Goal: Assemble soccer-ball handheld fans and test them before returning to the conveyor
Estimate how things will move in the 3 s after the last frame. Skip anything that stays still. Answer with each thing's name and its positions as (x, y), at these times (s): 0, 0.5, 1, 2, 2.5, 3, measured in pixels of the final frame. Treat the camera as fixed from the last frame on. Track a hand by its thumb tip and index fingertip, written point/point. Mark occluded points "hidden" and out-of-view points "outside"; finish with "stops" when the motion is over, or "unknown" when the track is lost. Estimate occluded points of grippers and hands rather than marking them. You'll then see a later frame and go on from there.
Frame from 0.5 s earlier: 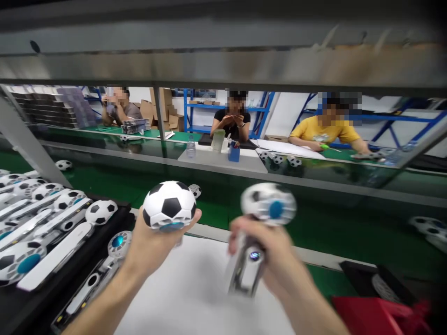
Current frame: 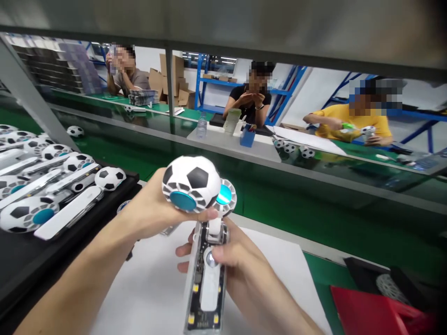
soccer-ball handheld fan: (187, 189) (168, 182) (182, 189) (154, 170) (169, 176) (184, 185)
soccer-ball handheld fan: (211, 256) (205, 252) (213, 255) (198, 238) (208, 243) (215, 236)
left hand: (217, 208)/(215, 175) (203, 209)/(208, 164) (208, 215)/(213, 171) (196, 196)/(190, 149) (204, 197)/(201, 167) (215, 195)/(210, 182)
right hand: (212, 248)/(199, 216) (209, 267)/(193, 211) (206, 250)/(196, 223) (188, 266)/(196, 203) (196, 246)/(199, 209) (208, 234)/(205, 206)

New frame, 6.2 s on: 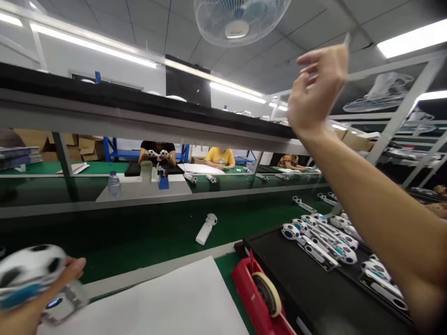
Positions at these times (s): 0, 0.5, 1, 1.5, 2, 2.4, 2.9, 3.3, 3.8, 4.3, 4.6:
soccer-ball handheld fan: hidden hidden outside outside (1, 275) (7, 266) (66, 248) (138, 243) (144, 235) (154, 232) (154, 232)
soccer-ball handheld fan: (206, 229) (206, 231) (175, 236) hidden hidden hidden (158, 269) (178, 227) (194, 219) (209, 213) (207, 216)
soccer-ball handheld fan: outside outside outside outside outside outside outside outside outside (106, 241) (140, 229)
right hand: (304, 84)/(283, 88) (201, 222)/(204, 220) (171, 245)/(173, 240) outside outside outside/(116, 326) (159, 265)/(154, 262) (178, 232)/(173, 218) (192, 232)/(186, 208) (209, 218)/(200, 205) (208, 218)/(197, 210)

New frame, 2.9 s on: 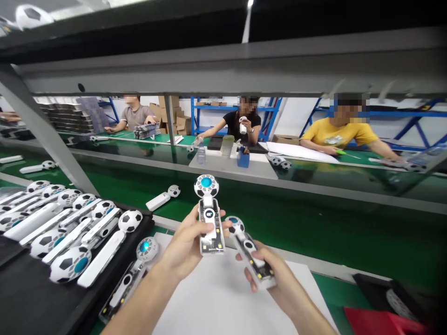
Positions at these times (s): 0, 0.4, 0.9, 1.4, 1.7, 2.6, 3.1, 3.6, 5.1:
soccer-ball handheld fan: (209, 214) (240, 220) (237, 211) (247, 210) stops
soccer-ball handheld fan: (250, 252) (285, 221) (309, 219) (334, 219) (327, 219) (270, 227) (265, 230) (264, 233) (277, 211)
soccer-ball handheld fan: (163, 197) (163, 197) (163, 197) (174, 197) (188, 193) (211, 231) (221, 232) (216, 234) (176, 216)
left hand: (216, 223)/(215, 207) (227, 212)/(225, 206) (220, 211)/(217, 203) (187, 201)/(183, 198) (207, 191)/(208, 193) (238, 235)/(228, 209) (242, 240)/(232, 210) (240, 234)/(230, 211) (195, 207)/(189, 206)
right hand: (251, 248)/(242, 240) (295, 230)/(277, 206) (331, 243)/(308, 200) (380, 236)/(355, 206) (377, 235)/(342, 210) (275, 231)/(271, 203) (266, 233)/(265, 203) (266, 233)/(264, 203) (248, 198)/(247, 198)

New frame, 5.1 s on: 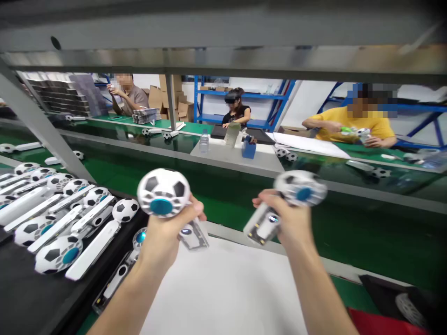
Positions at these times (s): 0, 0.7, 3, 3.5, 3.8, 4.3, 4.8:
soccer-ball handheld fan: (283, 207) (380, 266) stops
soccer-ball handheld fan: (175, 208) (203, 216) (259, 207) (271, 217) (282, 264) stops
soccer-ball handheld fan: (122, 270) (122, 270) (135, 274) outside hidden hidden outside
black pentagon patch: hidden hidden hidden (146, 293) (136, 298) (149, 327) outside
left hand: (197, 201)/(190, 200) (215, 199)/(211, 192) (130, 292)/(123, 288) outside outside unknown
right hand: (254, 191)/(253, 191) (207, 232)/(203, 217) (254, 208)/(256, 205) (248, 206)/(252, 198) (149, 277)/(151, 265) (163, 282)/(164, 280) outside

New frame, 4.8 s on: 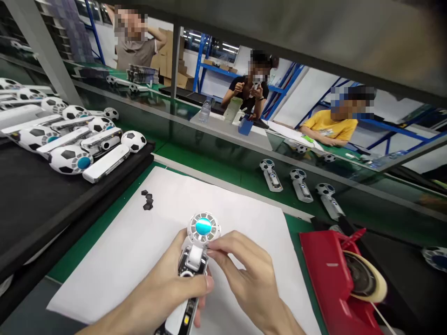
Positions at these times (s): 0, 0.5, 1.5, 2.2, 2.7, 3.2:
soccer-ball handheld fan: (193, 265) (198, 260) (184, 255) (154, 240) (133, 250) (137, 247)
black pentagon patch: (208, 249) (209, 240) hidden hidden hidden hidden
left hand: (213, 276)/(208, 245) (212, 266)/(208, 237) (198, 248)/(196, 239) (168, 237)/(162, 209) (138, 238)/(142, 222) (146, 233)/(137, 221)
right hand: (213, 250)/(207, 249) (213, 243)/(212, 218) (201, 240)/(197, 213) (172, 251)/(157, 211) (153, 214)/(146, 200) (147, 187)/(145, 191)

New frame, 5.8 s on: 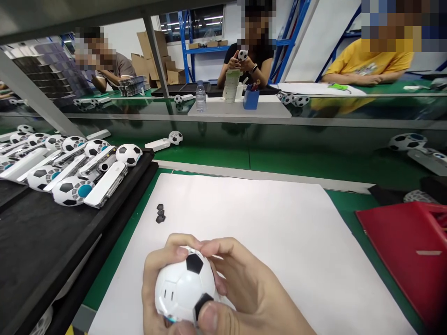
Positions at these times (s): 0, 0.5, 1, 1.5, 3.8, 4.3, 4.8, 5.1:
soccer-ball handheld fan: (184, 290) (194, 299) (198, 320) (196, 300) hidden (137, 296) (189, 273) (204, 265)
black pentagon patch: hidden (212, 325) outside (212, 327) hidden hidden hidden hidden
black pentagon patch: (160, 207) (160, 207) (160, 207) (160, 207) (160, 207) (167, 200) (254, 229) (277, 239)
left hand: outside/(187, 257) outside/(202, 259) outside/(205, 278) outside/(205, 264) unknown

